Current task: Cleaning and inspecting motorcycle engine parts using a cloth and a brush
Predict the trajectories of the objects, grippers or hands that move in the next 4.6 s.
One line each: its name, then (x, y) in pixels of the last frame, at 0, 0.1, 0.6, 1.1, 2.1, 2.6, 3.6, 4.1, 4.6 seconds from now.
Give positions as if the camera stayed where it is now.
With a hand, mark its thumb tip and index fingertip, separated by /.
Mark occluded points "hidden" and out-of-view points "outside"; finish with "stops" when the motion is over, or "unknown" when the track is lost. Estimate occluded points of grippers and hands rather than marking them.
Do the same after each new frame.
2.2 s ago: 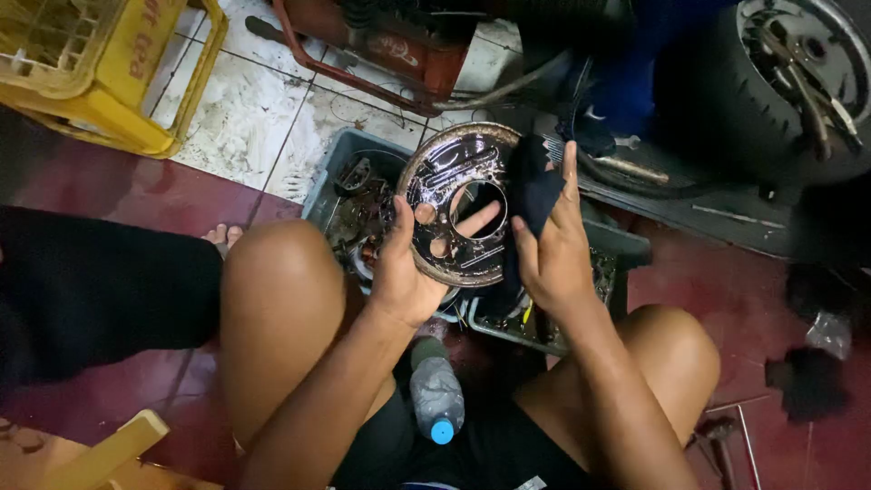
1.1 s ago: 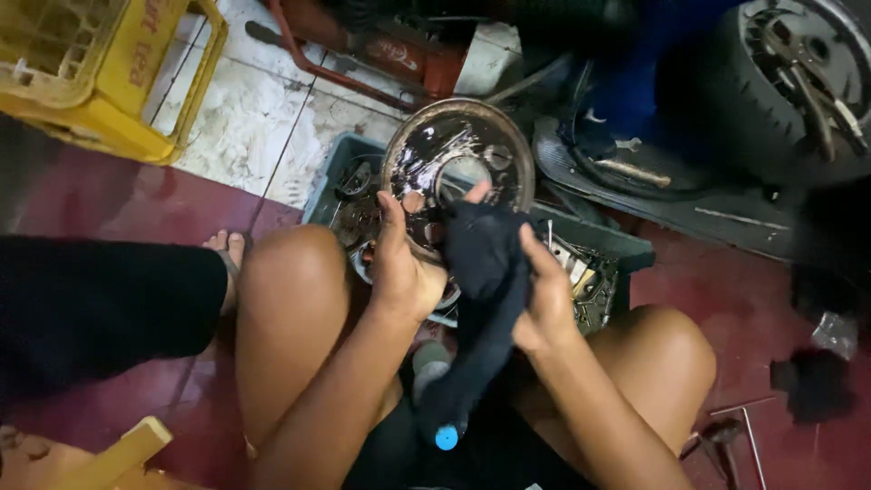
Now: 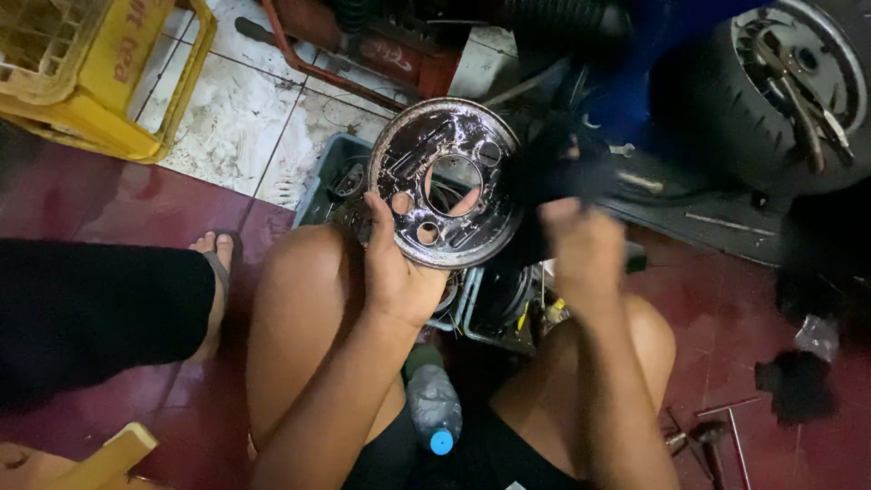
round metal brake backing plate: (446, 184) (441, 185) (443, 174) (470, 197) (457, 214) (452, 193) (527, 148) (465, 197) (469, 187)
dark cloth: (555, 184) (504, 188) (474, 254) (504, 225) (501, 218) (586, 241) (522, 272) (471, 306) (485, 308)
left hand: (364, 191)/(405, 199) (364, 183)/(397, 156) (368, 178)/(412, 168) (417, 222)/(433, 206) (394, 208)/(450, 215) (358, 163)/(416, 171) (443, 242)/(481, 217) (437, 233)/(486, 211) (432, 233)/(493, 217)
right hand: (554, 200)/(565, 229) (502, 245)/(496, 187) (438, 295)/(425, 268) (556, 208)/(565, 184) (448, 274)/(439, 276) (662, 159)/(626, 154) (597, 174)/(557, 147) (495, 214)/(526, 191) (526, 211)/(496, 198)

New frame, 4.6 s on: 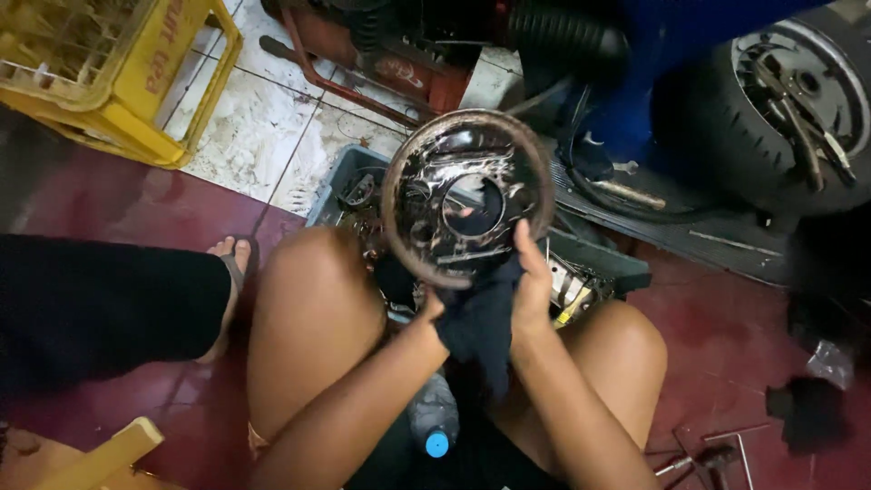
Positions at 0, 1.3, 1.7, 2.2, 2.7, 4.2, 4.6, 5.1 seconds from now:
round metal brake backing plate: (468, 200) (595, 173) (543, 196) (498, 222) (500, 225) (520, 318) (515, 278) (509, 210)
dark cloth: (479, 316) (427, 249) (443, 239) (454, 264) (442, 248) (474, 280) (447, 259) (457, 271)
left hand: (430, 242)/(490, 229) (365, 214)/(400, 200) (438, 257)/(449, 228) (447, 253)/(456, 238) (415, 237)/(419, 253) (480, 269)/(482, 248) (462, 231)/(443, 253) (434, 251)/(436, 254)
right hand: (524, 225)/(496, 211) (673, 181)/(661, 188) (632, 198)/(603, 205) (563, 211)/(544, 219) (568, 216)/(543, 216) (516, 268)/(515, 297) (545, 226)/(535, 255) (590, 203)/(566, 211)

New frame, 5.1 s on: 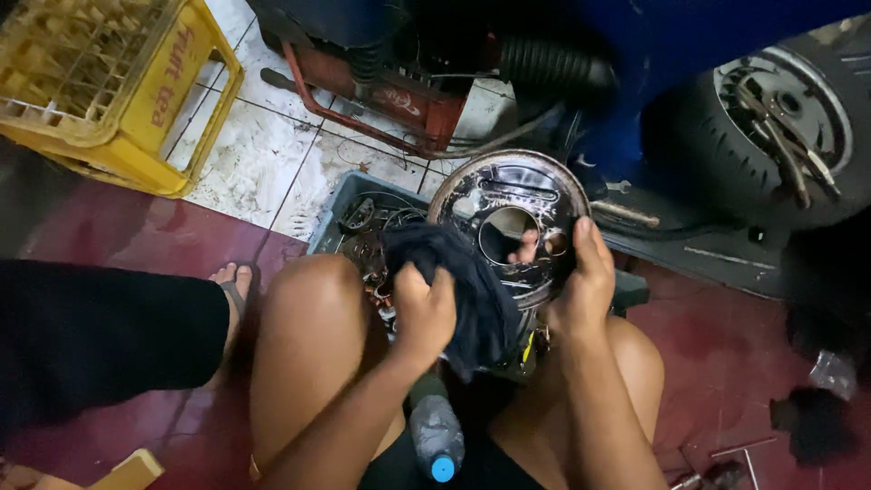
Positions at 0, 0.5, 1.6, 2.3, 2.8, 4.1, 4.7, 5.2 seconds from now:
round metal brake backing plate: (510, 229) (509, 322) (525, 271) (498, 213) (507, 286) (514, 258) (526, 278) (532, 242)
dark cloth: (460, 289) (457, 306) (461, 279) (464, 285) (440, 276) (447, 259) (451, 288) (459, 263)
left hand: (438, 270)/(439, 272) (475, 278)/(442, 288) (454, 263)/(462, 262) (452, 260)/(458, 250) (440, 257)/(438, 267) (447, 240)/(449, 250) (454, 276)/(453, 276) (446, 251)/(445, 253)
right hand: (588, 221)/(566, 229) (505, 294)/(504, 298) (547, 228)/(540, 217) (558, 217)/(531, 222) (531, 239)/(526, 267) (563, 223)/(538, 224) (593, 215)/(545, 218) (619, 221)/(571, 198)

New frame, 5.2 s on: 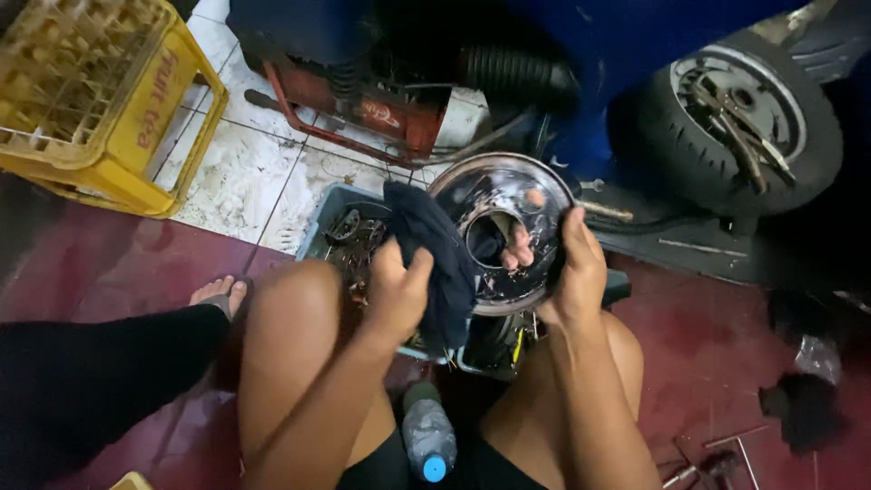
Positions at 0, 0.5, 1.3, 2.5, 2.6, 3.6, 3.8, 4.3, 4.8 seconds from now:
round metal brake backing plate: (499, 234) (504, 242) (505, 214) (491, 212) (490, 212) (512, 210) (495, 226) (511, 213) (502, 228)
dark cloth: (435, 261) (423, 271) (455, 283) (449, 275) (449, 276) (462, 281) (436, 255) (463, 275) (457, 275)
left hand: (421, 250)/(421, 253) (425, 263)/(420, 268) (431, 273)/(434, 274) (431, 259)/(423, 251) (440, 265)/(437, 248) (446, 271)/(449, 260) (419, 243)/(414, 238) (449, 270)/(451, 257) (434, 267)/(431, 271)
right hand: (576, 208)/(533, 191) (588, 209)/(533, 209) (569, 211)/(547, 220) (554, 213)/(520, 207) (556, 212)/(517, 220) (579, 215)/(556, 225) (558, 218)/(537, 226) (579, 218)/(557, 222) (564, 220)/(549, 222)

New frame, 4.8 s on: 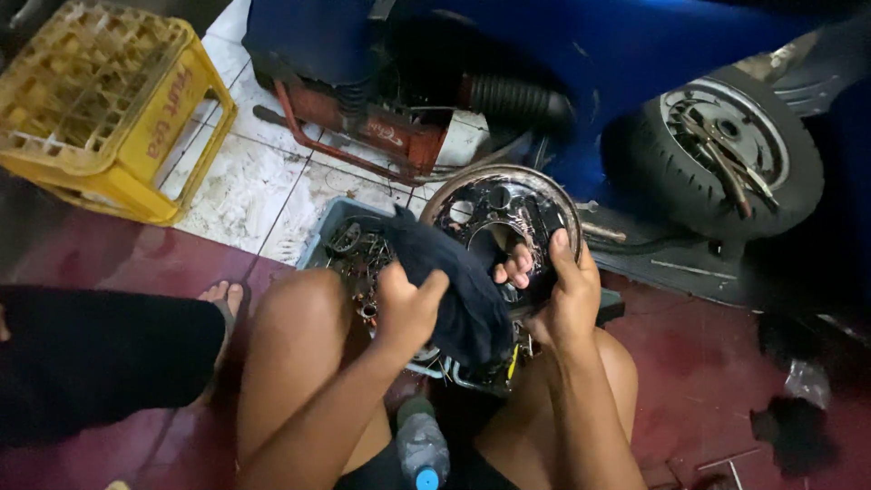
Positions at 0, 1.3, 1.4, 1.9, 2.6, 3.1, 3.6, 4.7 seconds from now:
round metal brake backing plate: (501, 241) (497, 256) (497, 255) (506, 240) (503, 238) (503, 258) (488, 326) (508, 261)
dark cloth: (456, 286) (427, 278) (436, 279) (460, 305) (465, 296) (464, 301) (443, 301) (433, 284)
left hand: (434, 278)/(431, 282) (423, 258)/(426, 259) (429, 266)/(432, 269) (452, 294)/(453, 292) (445, 286)/(437, 280) (433, 286)/(432, 278) (447, 257)/(444, 266) (432, 269)/(431, 265)
right hand: (560, 235)/(546, 236) (543, 232)/(528, 232) (547, 231)/(532, 233) (569, 233)/(554, 232) (563, 232)/(551, 230) (549, 242)/(534, 239) (498, 278)/(499, 301) (564, 234)/(543, 250)

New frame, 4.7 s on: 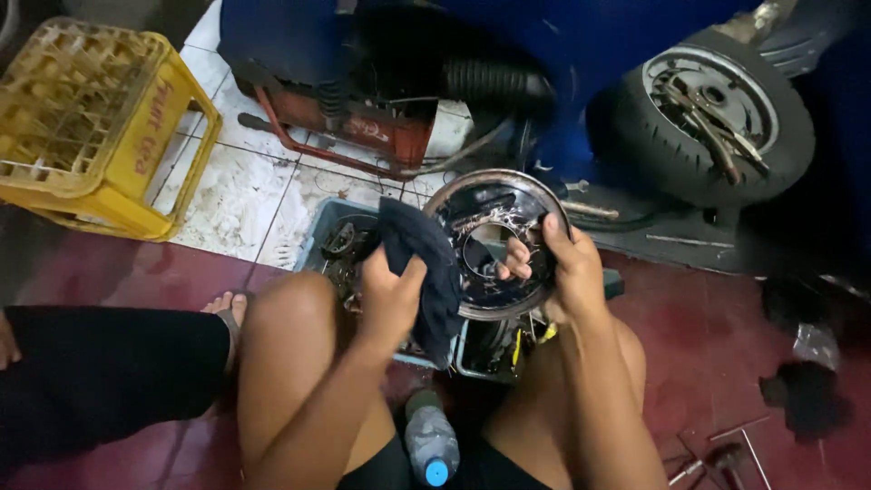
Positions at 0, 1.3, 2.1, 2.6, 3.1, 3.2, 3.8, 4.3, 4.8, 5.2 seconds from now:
round metal brake backing plate: (494, 245) (499, 252) (512, 231) (495, 216) (495, 240) (495, 231) (492, 235) (502, 227) (480, 269) (477, 274)
dark cloth: (425, 275) (432, 286) (444, 281) (458, 293) (426, 267) (440, 278) (426, 268) (451, 285) (412, 259) (428, 262)
left hand: (421, 260)/(421, 256) (425, 267)/(434, 269) (435, 268)/(437, 272) (441, 278)/(439, 268) (415, 255)/(422, 255) (422, 268)/(422, 265) (418, 263)/(420, 249) (437, 284)/(438, 264) (426, 246)/(400, 211) (456, 258)/(415, 222)
right hand: (547, 213)/(527, 231) (582, 207)/(523, 216) (601, 200)/(535, 213) (574, 210)/(527, 222) (547, 210)/(531, 228) (556, 210)/(536, 235) (551, 214)/(526, 230) (572, 211)/(541, 223) (516, 232)/(498, 254) (501, 241)/(492, 269)

